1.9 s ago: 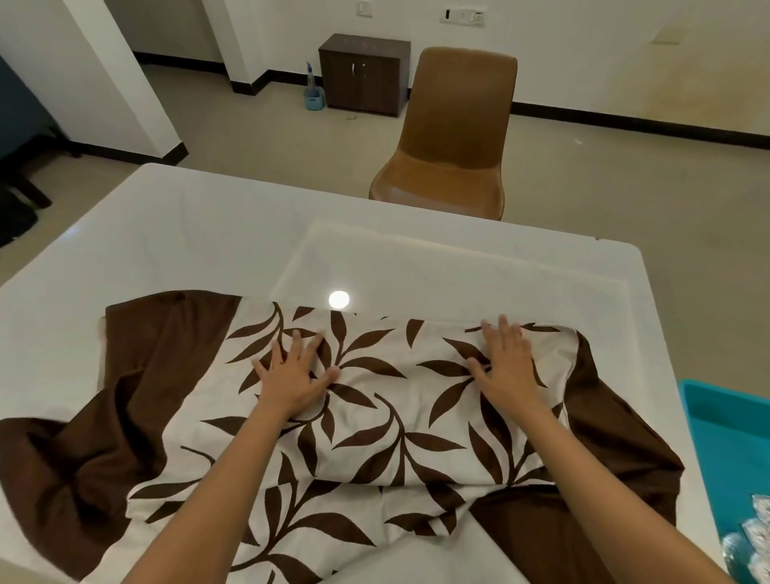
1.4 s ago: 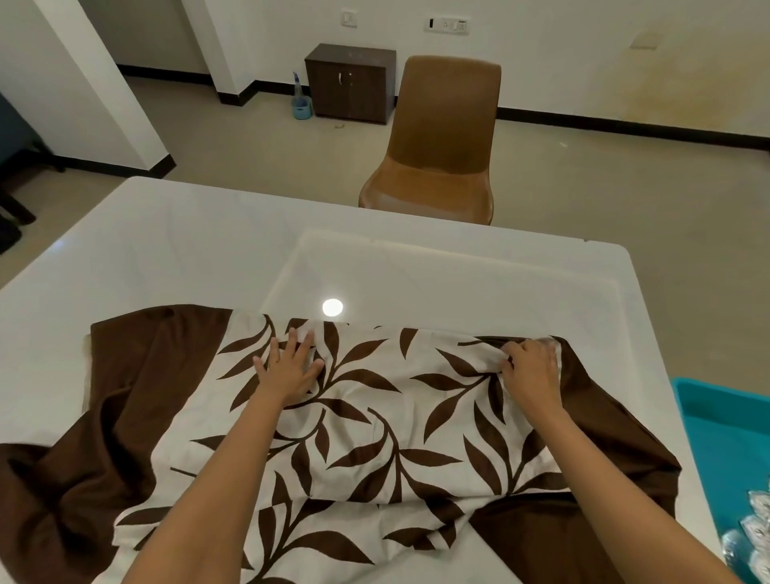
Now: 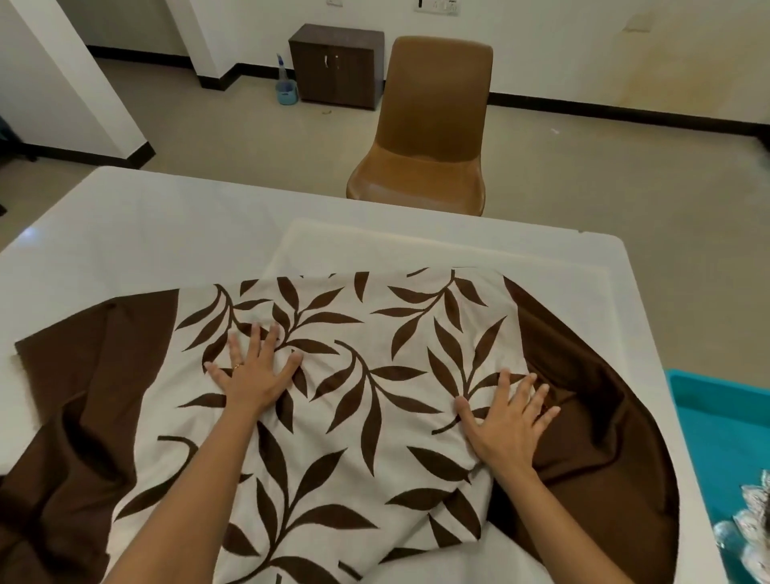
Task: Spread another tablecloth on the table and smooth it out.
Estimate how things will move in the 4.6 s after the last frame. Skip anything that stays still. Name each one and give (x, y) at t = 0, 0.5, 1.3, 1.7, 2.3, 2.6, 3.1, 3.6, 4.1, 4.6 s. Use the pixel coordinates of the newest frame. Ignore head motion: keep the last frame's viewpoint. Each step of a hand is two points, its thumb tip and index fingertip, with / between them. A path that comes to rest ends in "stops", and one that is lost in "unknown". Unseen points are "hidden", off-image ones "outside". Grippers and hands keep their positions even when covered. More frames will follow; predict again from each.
brown and white leaf-patterned tablecloth: (349, 415) (341, 403) (315, 395) (281, 386) (287, 383) (290, 367) (307, 382) (303, 385) (313, 410) (340, 438)
left hand: (299, 353)/(273, 324) (357, 419)/(335, 382) (374, 521)/(369, 446) (318, 422)/(313, 441) (306, 350)/(311, 364) (328, 397)/(323, 430) (328, 406)/(331, 420) (367, 406)/(361, 394) (407, 465)/(424, 415) outside
right hand: (460, 396)/(507, 369) (452, 448)/(484, 399) (507, 443)/(495, 432) (504, 395)/(506, 383) (522, 320)/(510, 315) (518, 366)/(533, 377) (518, 374)/(514, 384) (495, 429)/(487, 404) (535, 481)/(528, 487) (475, 426)/(466, 399)

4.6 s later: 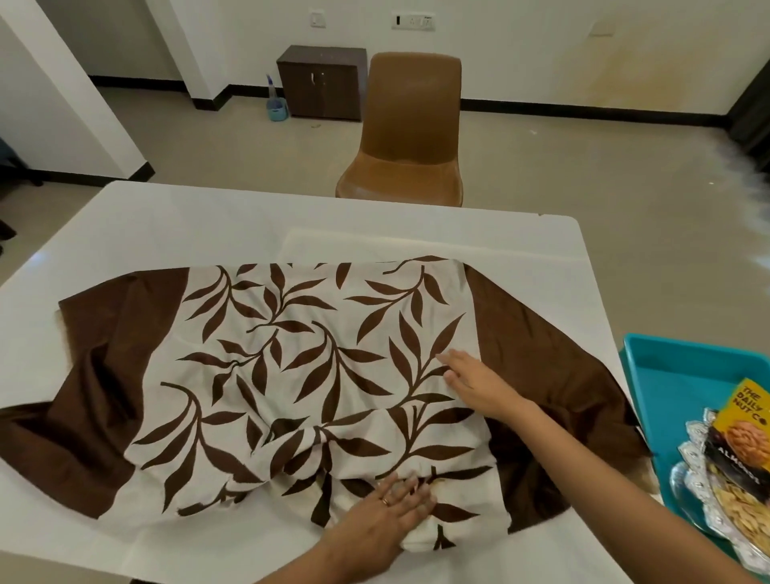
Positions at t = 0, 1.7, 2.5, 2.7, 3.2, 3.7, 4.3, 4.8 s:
brown and white leaf-patterned tablecloth: (331, 385) (359, 410) (367, 406) (364, 411) (363, 411) (348, 403) (346, 398) (367, 377)
left hand: (403, 533)/(443, 492) (403, 334)/(400, 326) (267, 367)/(246, 342) (252, 372)/(236, 349) (296, 356)/(284, 331) (208, 373)/(200, 358) (229, 342)/(233, 346) (180, 344)/(179, 344)
right hand: (443, 371)/(438, 353) (409, 279)/(404, 258) (447, 375)/(471, 323) (447, 364)/(473, 315) (392, 412)/(403, 385) (451, 376)/(447, 350) (423, 385)/(422, 384) (501, 338)/(493, 333)

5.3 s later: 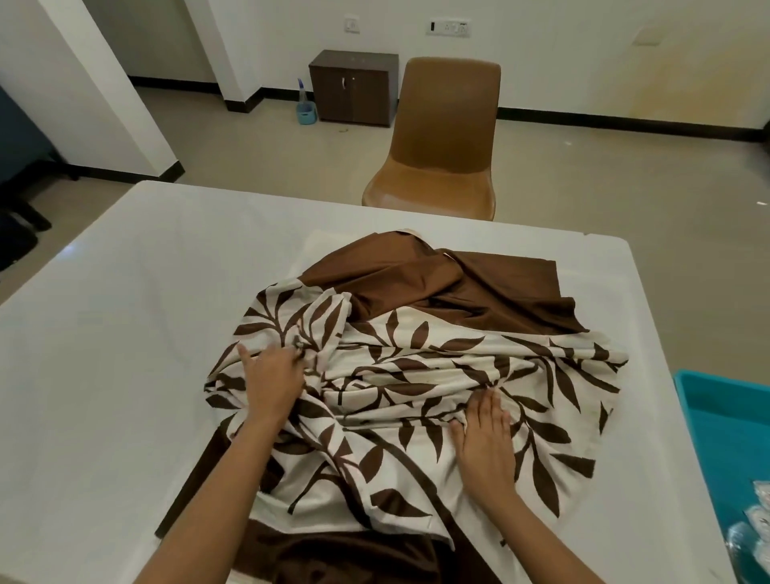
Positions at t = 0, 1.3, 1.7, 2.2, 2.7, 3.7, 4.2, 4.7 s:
brown and white leaf-patterned tablecloth: (391, 403) (388, 396) (392, 400) (393, 373) (395, 368) (410, 405) (392, 414) (374, 402)
left hand: (291, 356)/(287, 365) (276, 368)/(220, 338) (342, 348)/(318, 320) (301, 298)/(276, 284) (340, 316)/(320, 292) (297, 419)/(262, 387) (300, 409)/(268, 375) (254, 459)/(219, 429)
right hand: (458, 416)/(485, 387) (465, 429)/(480, 421) (454, 332)/(460, 302) (483, 340)/(518, 312) (473, 300)/(487, 276) (494, 352)/(527, 331) (410, 395)/(423, 356) (362, 456)/(359, 419)

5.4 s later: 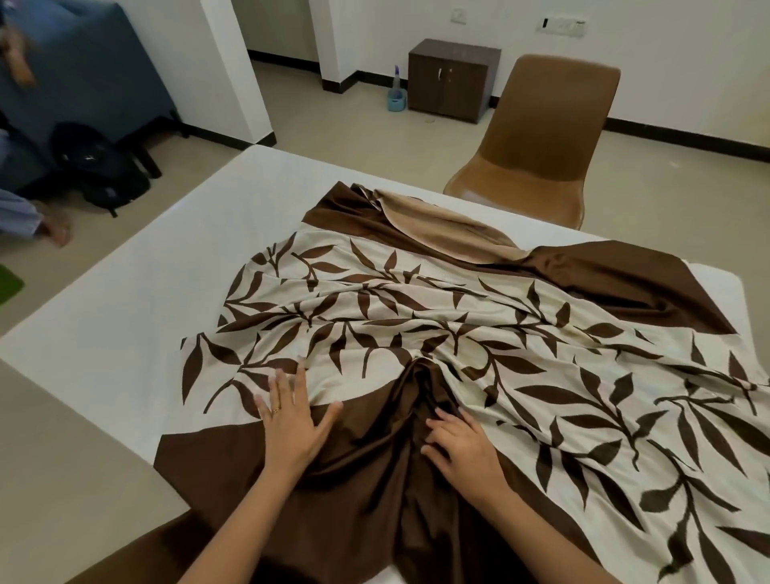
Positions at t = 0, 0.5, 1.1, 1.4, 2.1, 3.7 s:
brown and white leaf-patterned tablecloth: (445, 367) (469, 374) (487, 381) (483, 378) (490, 380) (486, 361)
left hand: (342, 402)/(306, 367) (333, 396)/(293, 369) (314, 395)/(306, 368) (270, 387)/(262, 383) (356, 365)/(358, 372) (329, 360)/(328, 357)
right hand: (423, 447)/(425, 438) (554, 360)/(553, 361) (424, 465)/(419, 438) (426, 409)/(426, 414) (394, 380)/(402, 373) (508, 315)/(503, 317)

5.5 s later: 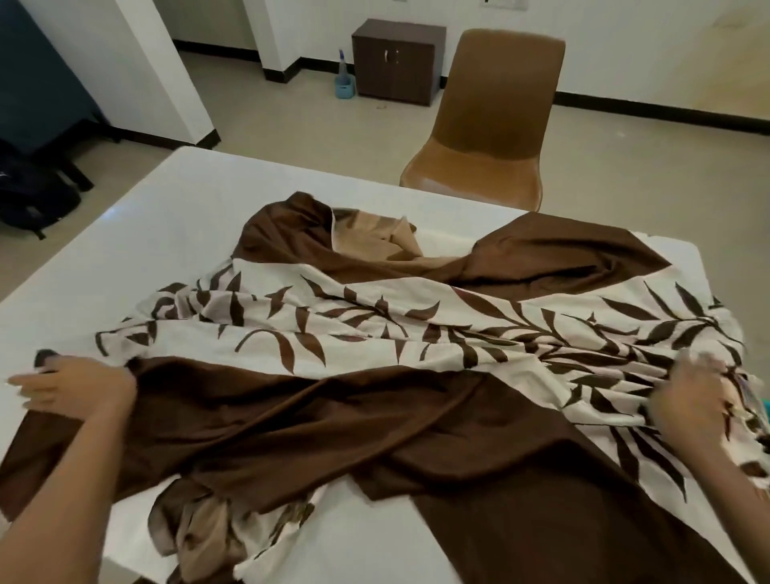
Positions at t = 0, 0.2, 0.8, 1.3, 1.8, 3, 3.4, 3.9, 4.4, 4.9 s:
brown and white leaf-patterned tablecloth: (421, 373) (414, 374) (428, 366) (430, 363) (439, 345) (483, 359) (478, 380) (471, 417) (472, 460) (442, 471)
right hand: (650, 394)/(680, 366) (520, 383)/(547, 351) (544, 300)/(550, 293) (489, 304)/(493, 276) (565, 252)/(602, 245) (536, 346)/(551, 317) (475, 508)/(509, 435) outside/(555, 526) outside outside

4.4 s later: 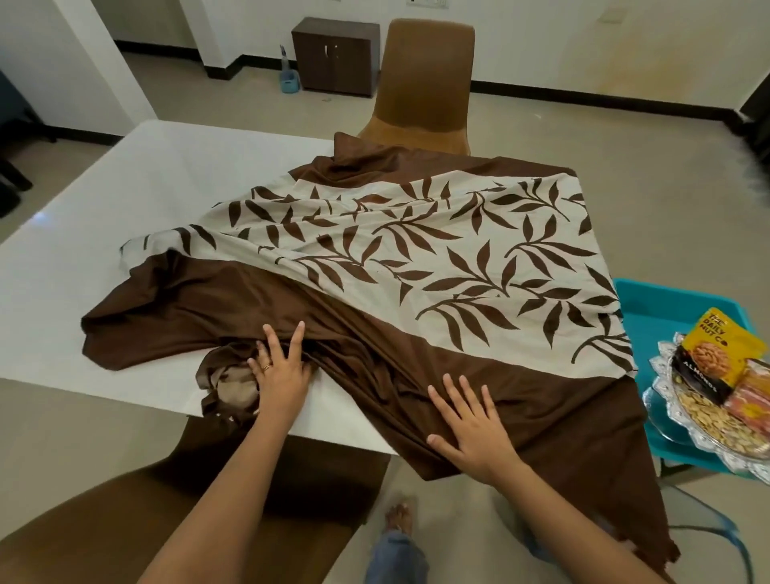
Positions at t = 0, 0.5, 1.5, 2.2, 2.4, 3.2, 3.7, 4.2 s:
brown and white leaf-patterned tablecloth: (415, 295) (394, 296) (333, 295) (332, 290) (333, 285) (240, 282) (225, 279) (206, 271)
left hand: (311, 362)/(300, 323) (251, 377)/(239, 327) (158, 310)/(137, 268) (125, 330)/(104, 300) (57, 328)/(21, 313) (56, 328)/(78, 286) (71, 297)/(82, 308) (108, 297)/(105, 304)
right hand: (429, 434)/(432, 387) (415, 398)/(428, 378) (214, 334)/(238, 298) (266, 385)/(297, 341) (267, 385)/(298, 341) (131, 353)/(189, 318) (90, 321)/(133, 285) (97, 294)/(107, 273)

